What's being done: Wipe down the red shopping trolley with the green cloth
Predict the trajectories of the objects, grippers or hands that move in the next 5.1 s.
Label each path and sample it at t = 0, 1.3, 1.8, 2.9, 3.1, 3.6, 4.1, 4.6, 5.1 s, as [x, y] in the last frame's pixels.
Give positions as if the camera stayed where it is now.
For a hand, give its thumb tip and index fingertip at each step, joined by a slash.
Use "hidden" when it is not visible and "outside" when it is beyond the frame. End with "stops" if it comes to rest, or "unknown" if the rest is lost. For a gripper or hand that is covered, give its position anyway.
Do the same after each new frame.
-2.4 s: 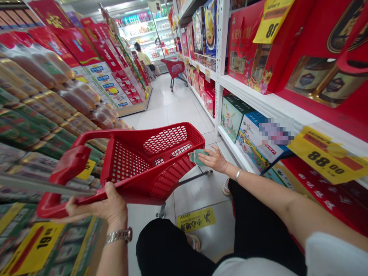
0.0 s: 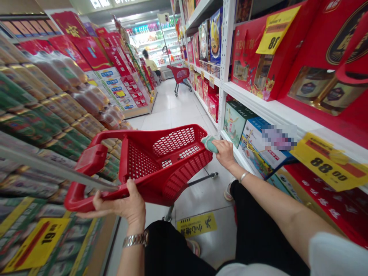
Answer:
red shopping trolley: [156, 165] [160, 162] [164, 160] [166, 159] [168, 157] [174, 156] [184, 153] [187, 157] [186, 157]
green cloth: [210, 144] [137, 176] [171, 165] [214, 140] [218, 136] [202, 147] [176, 174] [198, 164] [222, 150]
left hand: [134, 181]/[101, 190] [114, 184]/[111, 196] [115, 184]/[111, 197] [118, 183]/[116, 197] [123, 181]/[122, 195] [132, 178]/[136, 187] [139, 176]/[141, 185] stops
right hand: [218, 150]/[211, 143] [147, 181]/[137, 175] [180, 169]/[170, 165] [222, 145]/[214, 139] [225, 142]/[218, 136] [211, 152]/[203, 146] [186, 178]/[179, 177] [207, 168]/[197, 165] [232, 155]/[220, 149]

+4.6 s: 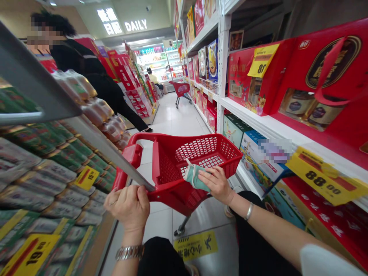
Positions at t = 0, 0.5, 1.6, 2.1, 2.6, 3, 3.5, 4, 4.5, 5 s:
red shopping trolley: [187, 169] [185, 168] [176, 169] [172, 169] [171, 168] [177, 168] [183, 173] [178, 175] [179, 169] [175, 169]
green cloth: [197, 176] [221, 161] [168, 182] [204, 161] [221, 149] [224, 150] [103, 131] [68, 106] [144, 180] [158, 188]
left hand: [141, 187]/[141, 196] [142, 189]/[142, 196] [134, 190]/[132, 198] [130, 192]/[127, 200] [133, 188]/[127, 200] [138, 186]/[136, 196] [141, 187]/[142, 194] [140, 187]/[142, 194] [138, 190]/[141, 192] [132, 190]/[134, 185]
right hand: [207, 180]/[196, 177] [231, 167]/[219, 161] [178, 186]/[168, 182] [212, 166]/[204, 162] [230, 155]/[222, 149] [226, 154]/[224, 149] [132, 149]/[103, 129] [99, 133]/[65, 118] [151, 186]/[142, 185] [166, 192]/[159, 191]

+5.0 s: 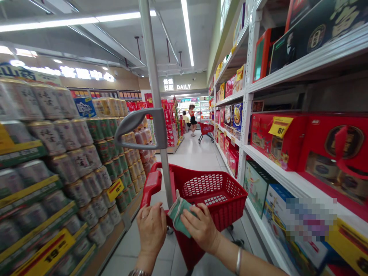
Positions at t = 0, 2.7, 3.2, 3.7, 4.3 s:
red shopping trolley: [198, 201] hidden hidden [192, 205] [191, 198]
green cloth: [181, 215] [144, 105] [114, 133] [145, 156] [173, 209]
right hand: [187, 222]/[180, 218] [149, 110]/[142, 108] [119, 142]/[116, 138] [150, 168]/[145, 165] [176, 216]/[172, 212]

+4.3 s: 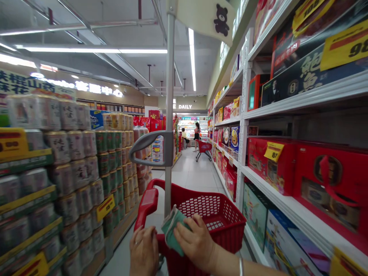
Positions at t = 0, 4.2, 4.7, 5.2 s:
green cloth: [174, 229] [217, 220] [255, 222] [208, 221]
right hand: [178, 237]/[173, 233] [223, 226]/[217, 221] [264, 233]/[257, 222] [217, 231]/[209, 223]

